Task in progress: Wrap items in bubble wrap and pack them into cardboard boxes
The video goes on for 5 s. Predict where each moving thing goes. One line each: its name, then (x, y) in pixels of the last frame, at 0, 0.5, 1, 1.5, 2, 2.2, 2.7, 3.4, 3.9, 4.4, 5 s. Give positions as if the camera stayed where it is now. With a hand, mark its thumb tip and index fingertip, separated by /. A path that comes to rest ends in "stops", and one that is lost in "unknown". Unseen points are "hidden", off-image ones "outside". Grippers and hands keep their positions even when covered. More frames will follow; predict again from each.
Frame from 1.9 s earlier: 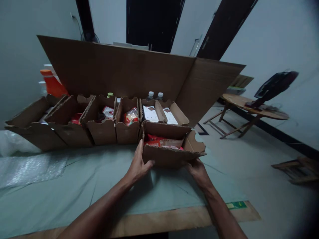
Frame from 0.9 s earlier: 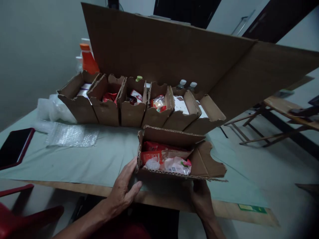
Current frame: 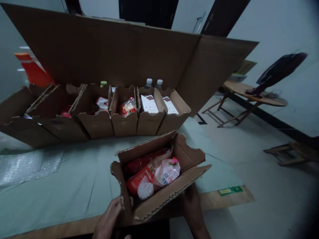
cardboard box with red and pink snack packets: (156, 178) (230, 168) (229, 146) (207, 113) (203, 112) (203, 115) (203, 114) (193, 113) stops
cardboard box with white carton: (174, 110) (174, 110) (174, 110) (174, 110) (174, 110) (174, 110) (174, 110) (174, 110) (174, 110) (174, 110) (173, 116)
right hand: (178, 184)/(178, 176) (211, 188)/(210, 175) (201, 171)/(201, 164) (195, 137)/(194, 130) (191, 135)/(191, 132) (192, 136)/(191, 132) (191, 135)/(190, 132) (189, 136)/(188, 134) (197, 160)/(199, 155) (197, 156)/(194, 149) (178, 126)/(172, 125)

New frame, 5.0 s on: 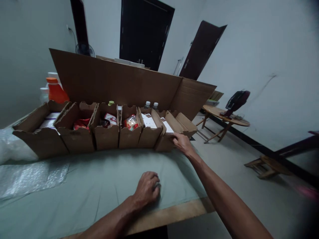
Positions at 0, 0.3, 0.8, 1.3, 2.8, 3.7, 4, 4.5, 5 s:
cardboard box with white carton: (168, 131) (177, 154) (172, 172) (153, 167) (143, 157) (135, 145) stops
strip of bubble wrap: (31, 179) (31, 179) (31, 179) (31, 179) (31, 179) (31, 179) (31, 179) (40, 170) (101, 195)
left hand: (155, 187)/(160, 183) (148, 174)/(152, 168) (138, 210)/(143, 201) (133, 190)/(127, 169) (116, 184)/(116, 167) (116, 177)/(109, 156) (57, 182)/(62, 172) (38, 176)/(43, 174) (87, 202)/(87, 205)
right hand: (172, 139)/(168, 138) (184, 169)/(177, 168) (206, 162)/(197, 158) unknown

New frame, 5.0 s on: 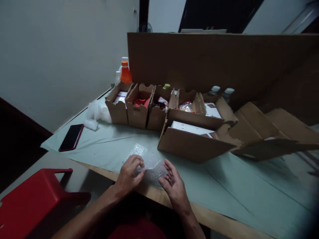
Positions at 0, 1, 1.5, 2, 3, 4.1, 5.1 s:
strip of bubble wrap: (148, 167) (163, 175) (157, 175) (142, 181) (143, 160) (143, 164) (144, 160)
left hand: (143, 167)/(143, 169) (129, 158)/(128, 150) (135, 138)/(137, 132) (133, 153)/(141, 144) (132, 168)/(133, 154) (133, 174)/(140, 167) (137, 163)/(137, 158)
right hand: (160, 176)/(163, 162) (205, 180)/(209, 172) (178, 209)/(171, 197) unknown

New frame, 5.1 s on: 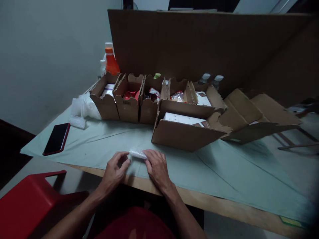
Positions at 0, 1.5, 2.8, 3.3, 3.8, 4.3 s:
cardboard box with white carton: (188, 127) (188, 127) (188, 127) (188, 127) (188, 130) (184, 152)
strip of bubble wrap: (138, 155) (197, 106) hidden hidden hidden (150, 149)
left hand: (130, 159)/(130, 154) (163, 141)/(157, 123) (160, 143)/(158, 127) (159, 142)/(158, 127) (167, 140)/(161, 121) (160, 169)/(149, 148)
right hand: (146, 159)/(141, 152) (204, 106)/(202, 101) (169, 122)/(171, 125) (190, 112)/(185, 112) (202, 144)/(205, 135) (206, 172)/(206, 164)

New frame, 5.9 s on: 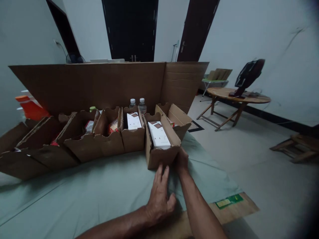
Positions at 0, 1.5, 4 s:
cardboard box with white carton: (160, 141) (129, 130) (129, 130)
cardboard box with white carton: (133, 128) (133, 128) (117, 189)
left hand: (170, 198)/(168, 168) (109, 206)/(114, 196) (104, 220)/(93, 188)
right hand: (177, 144)/(171, 146) (162, 145)/(163, 144) outside/(65, 219)

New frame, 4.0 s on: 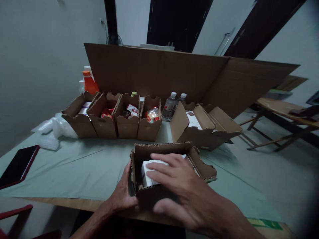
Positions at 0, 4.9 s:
cardboard box with white carton: (167, 173) (169, 146)
left hand: (142, 191)/(134, 163) (38, 124)/(32, 123)

